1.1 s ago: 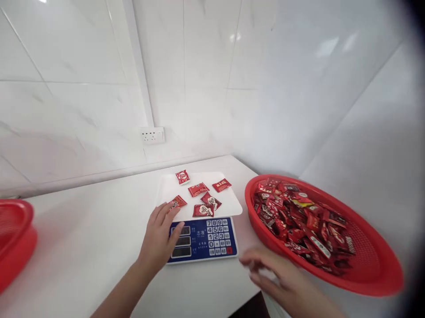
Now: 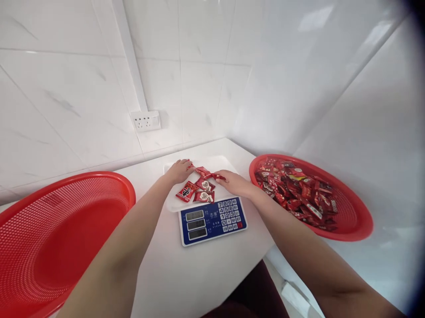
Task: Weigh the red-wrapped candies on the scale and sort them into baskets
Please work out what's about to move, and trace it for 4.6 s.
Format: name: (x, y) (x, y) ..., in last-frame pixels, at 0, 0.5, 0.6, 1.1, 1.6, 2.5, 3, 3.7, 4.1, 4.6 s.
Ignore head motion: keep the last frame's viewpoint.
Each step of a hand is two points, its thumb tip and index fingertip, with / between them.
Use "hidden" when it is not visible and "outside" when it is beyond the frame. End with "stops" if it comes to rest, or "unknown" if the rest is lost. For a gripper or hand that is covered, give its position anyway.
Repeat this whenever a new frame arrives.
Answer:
red candy packet with black lettering: (187, 191) (192, 189) (189, 192) (189, 192) (187, 194) (239, 272) (235, 263) (234, 265) (233, 261) (232, 258)
dark red candy with white heart label: (205, 197) (205, 197) (205, 197) (205, 197) (205, 197) (205, 197) (206, 198) (136, 213) (91, 222) (91, 222)
left hand: (195, 168)/(194, 166) (198, 189)/(196, 179) (196, 196)/(193, 184) (194, 195)/(195, 190) (190, 196)/(192, 187) (199, 241)/(202, 244) (212, 202)/(212, 193) (146, 192)/(136, 183) (215, 188)/(204, 170) (210, 180)/(206, 178)
right hand: (215, 179)/(211, 175) (215, 195)/(208, 193) (220, 193)/(214, 192) (212, 197)/(206, 192) (214, 194)/(206, 190) (235, 265)/(233, 268) (237, 254)/(231, 258) (240, 257)/(232, 258) (239, 253)/(232, 254) (238, 251)/(231, 251)

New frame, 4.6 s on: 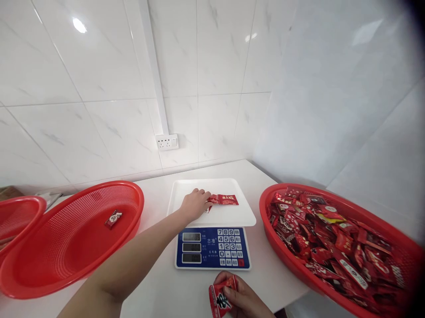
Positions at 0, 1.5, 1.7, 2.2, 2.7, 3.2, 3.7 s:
red candy packet with black lettering: (222, 298) (219, 299) (219, 300) (224, 292) (250, 260) (250, 263) (251, 265)
handful of red-wrapped candies: (216, 200) (194, 187) (137, 193) (108, 234) stops
left hand: (211, 202)/(209, 199) (200, 190)/(196, 192) (147, 196)/(144, 196) (179, 265)/(175, 243) (178, 259)/(179, 244) stops
right hand: (224, 289)/(218, 287) (226, 292)/(219, 288) (226, 295)/(219, 292) (224, 298)/(221, 289) (253, 264)/(249, 257) (255, 268)/(251, 261) (255, 269)/(251, 261)

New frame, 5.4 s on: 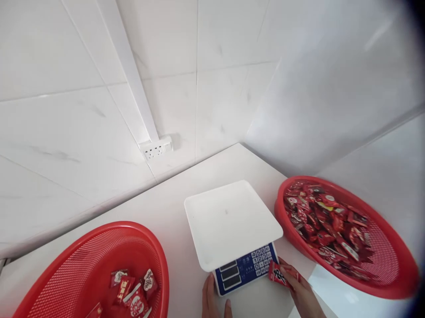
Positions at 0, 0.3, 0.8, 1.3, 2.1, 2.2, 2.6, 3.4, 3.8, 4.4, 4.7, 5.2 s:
red candy packet with black lettering: (282, 274) (278, 272) (279, 273) (289, 263) (249, 236) stops
red candy with white print: hidden hidden hidden hidden hidden hidden (309, 206) (250, 207) stops
small orange-red candy: hidden hidden hidden hidden hidden hidden hidden hidden hidden (292, 224) (245, 216) (245, 216)
left hand: (221, 297)/(211, 274) (218, 293)/(211, 271) (221, 295)/(210, 269) outside/(203, 307) (222, 304)/(217, 286) (211, 310)/(207, 291) outside outside/(162, 296) (181, 310)/(165, 281) outside/(172, 282) outside/(167, 287) (179, 305)/(163, 283)
right hand: (282, 264)/(277, 262) (276, 264)/(276, 265) (281, 265)/(277, 264) (315, 264)/(302, 262) (318, 254)/(306, 240) (319, 252)/(309, 245) (323, 217)/(311, 210) (318, 256)/(307, 241) (329, 251)/(317, 245) (316, 231)/(304, 223) (309, 235)/(294, 220) (314, 254)/(299, 237)

